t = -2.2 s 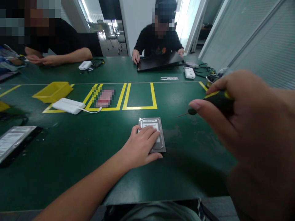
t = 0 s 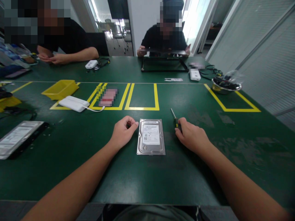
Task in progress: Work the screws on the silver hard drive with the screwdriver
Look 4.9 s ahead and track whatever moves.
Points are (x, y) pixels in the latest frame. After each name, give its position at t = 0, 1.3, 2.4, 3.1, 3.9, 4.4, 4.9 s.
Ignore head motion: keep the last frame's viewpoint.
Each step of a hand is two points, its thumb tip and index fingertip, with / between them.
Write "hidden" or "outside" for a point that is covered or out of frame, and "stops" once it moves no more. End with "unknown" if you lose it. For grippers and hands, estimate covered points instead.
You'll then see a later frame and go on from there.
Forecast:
tiny metal screw: hidden hidden hidden hidden (186, 115) (147, 141) (149, 141)
left hand: (137, 123)/(135, 126) (139, 124)/(137, 127) (138, 123)/(136, 126) (138, 123)/(137, 126) (138, 128)/(136, 130) (148, 146)/(147, 141) (145, 143)/(149, 142)
right hand: (177, 128)/(180, 125) (239, 127)/(240, 125) (231, 119)/(234, 123) (231, 118)/(235, 121) (186, 116)/(188, 119) (149, 139)/(150, 144) (150, 140)/(149, 143)

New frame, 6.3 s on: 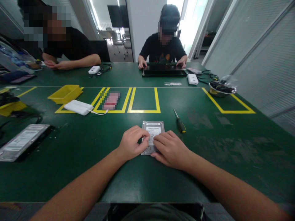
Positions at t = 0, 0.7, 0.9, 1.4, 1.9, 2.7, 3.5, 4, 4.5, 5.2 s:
tiny metal screw: (149, 136) (150, 132) (150, 128) (142, 128) (142, 130) (143, 134) (143, 137) (145, 139) (144, 139) (145, 143)
left hand: (148, 138)/(149, 138) (149, 134)/(148, 135) (149, 129)/(148, 130) (142, 127)/(141, 129) (139, 130)/(140, 132) (143, 135)/(143, 137) (144, 136)/(143, 139) (145, 138)/(145, 140) (145, 138)/(145, 140) (145, 142)/(146, 144)
right hand: (152, 156)/(155, 147) (152, 158)/(155, 146) (152, 158)/(156, 146) (152, 157)/(157, 147) (153, 156)/(157, 145) (154, 152)/(157, 141) (155, 151)/(156, 140) stops

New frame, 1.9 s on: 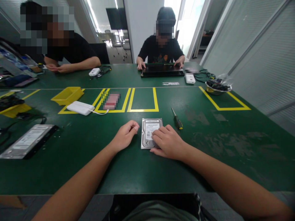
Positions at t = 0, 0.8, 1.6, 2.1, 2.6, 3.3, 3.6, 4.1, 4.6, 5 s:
tiny metal screw: (141, 127) (142, 131) (142, 134) (143, 135) (143, 136) (144, 139) (144, 140) (144, 142) stops
left hand: (138, 127)/(139, 129) (142, 131)/(142, 134) (143, 132)/(141, 135) (143, 134)/(144, 137) (143, 135)/(144, 137) (144, 138)/(145, 140) (144, 139)/(144, 142) (143, 140)/(144, 143) stops

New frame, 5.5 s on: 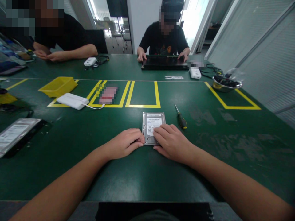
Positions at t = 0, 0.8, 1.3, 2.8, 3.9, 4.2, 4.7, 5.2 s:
black and yellow screwdriver: (181, 119) (181, 119) (181, 119) (179, 115) (173, 117) (168, 119) (148, 124) (144, 125)
right hand: (155, 147)/(153, 136) (156, 147)/(153, 135) (163, 131)/(164, 124) (180, 119)/(182, 116) unknown

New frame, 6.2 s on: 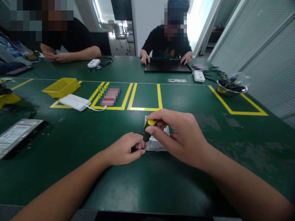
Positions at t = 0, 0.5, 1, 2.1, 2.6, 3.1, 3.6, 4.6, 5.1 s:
black and yellow screwdriver: (148, 133) (149, 132) (148, 132) (148, 133) (147, 135) (148, 137) (147, 140) (146, 141) (146, 142)
right hand: (149, 129)/(147, 122) (150, 128)/(147, 122) (150, 128)/(148, 122) (152, 130)/(146, 124) (153, 132)/(142, 125) (149, 136)/(142, 129) (156, 139)/(140, 135) (153, 139)/(139, 139) (157, 140)/(138, 143)

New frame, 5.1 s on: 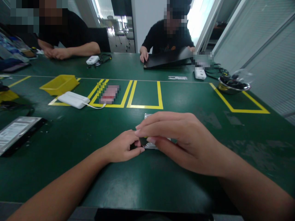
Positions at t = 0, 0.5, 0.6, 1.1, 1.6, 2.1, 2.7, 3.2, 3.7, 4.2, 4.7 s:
right hand: (156, 137)/(136, 140) (153, 139)/(139, 142) (150, 138)/(141, 141) (155, 135)/(140, 137) (155, 134)/(143, 136) (157, 133)/(141, 136) (160, 134)/(140, 137) (154, 134)/(143, 138) (158, 132)/(139, 137) (159, 132)/(138, 134) (154, 134)/(137, 131)

